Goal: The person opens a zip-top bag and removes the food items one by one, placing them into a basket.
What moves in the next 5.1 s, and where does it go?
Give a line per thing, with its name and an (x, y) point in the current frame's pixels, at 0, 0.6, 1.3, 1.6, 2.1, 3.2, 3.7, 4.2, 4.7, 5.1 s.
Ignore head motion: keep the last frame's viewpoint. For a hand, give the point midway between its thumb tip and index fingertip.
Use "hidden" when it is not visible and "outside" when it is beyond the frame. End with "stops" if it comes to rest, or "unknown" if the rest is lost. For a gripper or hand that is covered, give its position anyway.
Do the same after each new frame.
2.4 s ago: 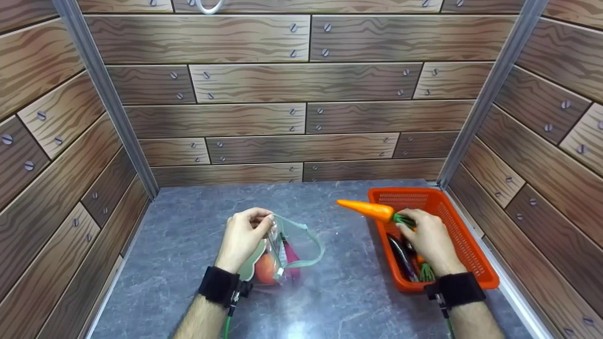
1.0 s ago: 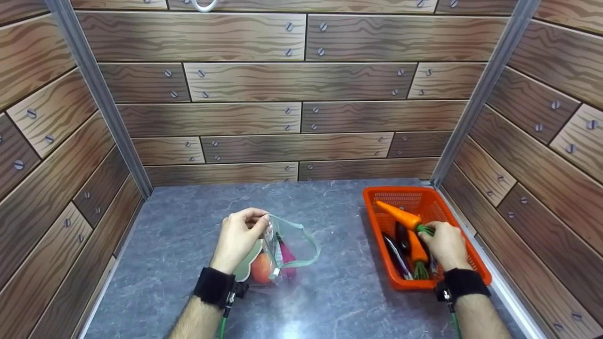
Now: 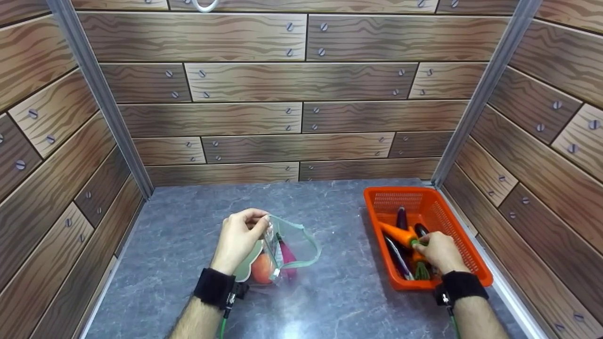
right hand: (421, 247) (416, 230) (393, 216) (380, 217) (360, 222) (322, 240) (308, 247) (296, 257) (293, 259) (295, 263)

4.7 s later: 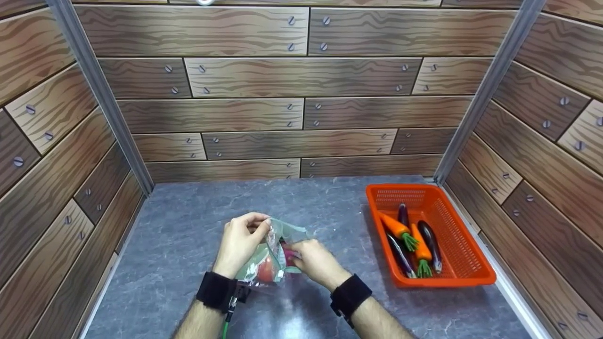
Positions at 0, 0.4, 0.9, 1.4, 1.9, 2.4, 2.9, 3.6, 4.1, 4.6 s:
clear zip-top bag with green print: (271, 252) (271, 257) (273, 264) (269, 270) (268, 260) (286, 240) (289, 238) stops
purple sweet potato: (290, 256) (289, 254) (289, 257) (289, 259) (293, 230) (302, 206) (310, 200) (324, 193) (350, 180) (378, 175)
left hand: (280, 224) (279, 230) (281, 238) (279, 238) (277, 219) (280, 197) (281, 196) (280, 198) stops
right hand: (294, 256) (296, 260) (296, 261) (297, 262) (307, 239) (317, 210) (327, 202) (347, 194) (375, 183) (404, 180)

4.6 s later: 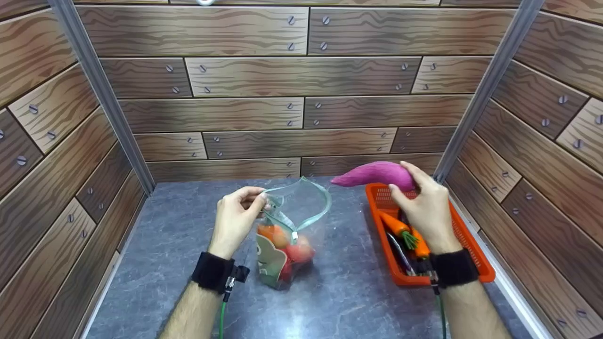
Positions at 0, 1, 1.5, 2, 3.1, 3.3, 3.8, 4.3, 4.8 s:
purple sweet potato: (377, 173) (416, 189) (424, 200) (432, 208) (428, 225) (426, 232) stops
right hand: (403, 178) (435, 193) (442, 202) (451, 209) (447, 226) (444, 229) (435, 220) (420, 200) (399, 194)

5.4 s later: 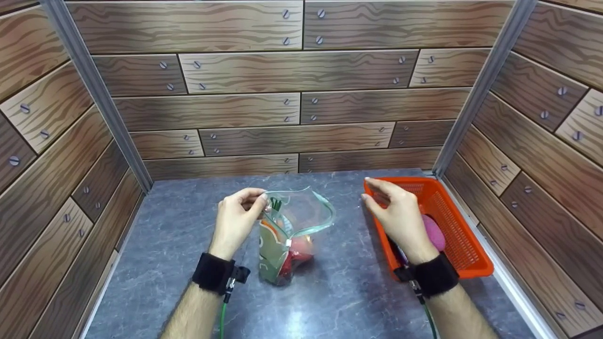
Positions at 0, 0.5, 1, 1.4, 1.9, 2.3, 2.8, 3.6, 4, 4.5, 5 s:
orange carrot with green top: (269, 227) (269, 227) (269, 227) hidden hidden hidden hidden (290, 232) (289, 232) (295, 220) (306, 211)
left hand: (277, 199) (280, 200) (285, 203) (295, 208) (300, 213) (299, 215) (298, 215) (296, 216) (296, 214) (293, 210) (291, 208)
right hand: (371, 192) (350, 202) (328, 215) (318, 223) (314, 228) (312, 229) (305, 222) (305, 226) (303, 223) (314, 217) (332, 207)

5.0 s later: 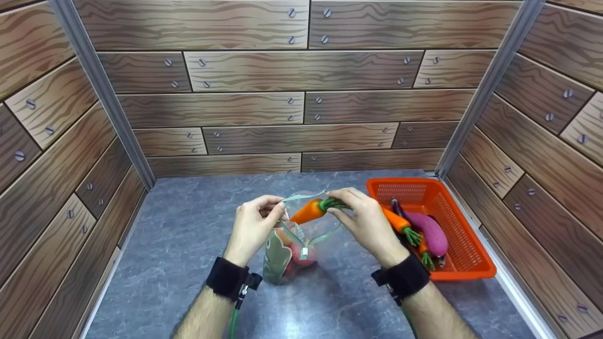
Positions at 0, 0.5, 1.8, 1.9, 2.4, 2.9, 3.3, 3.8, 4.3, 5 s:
orange carrot with green top: (311, 210) (325, 205) (369, 188) (372, 187) (391, 180) (407, 181) (416, 189) (418, 204) (413, 213) (393, 234)
right hand: (335, 207) (354, 202) (401, 187) (405, 186) (422, 183) (438, 185) (443, 193) (442, 204) (435, 213) (419, 219)

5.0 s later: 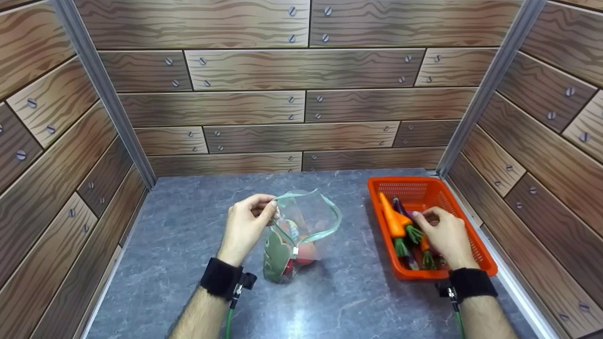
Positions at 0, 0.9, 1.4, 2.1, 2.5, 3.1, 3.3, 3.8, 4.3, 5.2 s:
clear zip-top bag with green print: (295, 234) (296, 235) (297, 235) (296, 235) (296, 236) (297, 240) (297, 241) (298, 244) (297, 245) (297, 250)
left hand: (287, 205) (288, 205) (289, 206) (289, 206) (292, 209) (296, 215) (297, 217) (300, 224) (299, 226) (295, 235)
right hand: (420, 218) (405, 204) (384, 200) (353, 206) (337, 216) (323, 225) (320, 227) (315, 233) (314, 237) (317, 252)

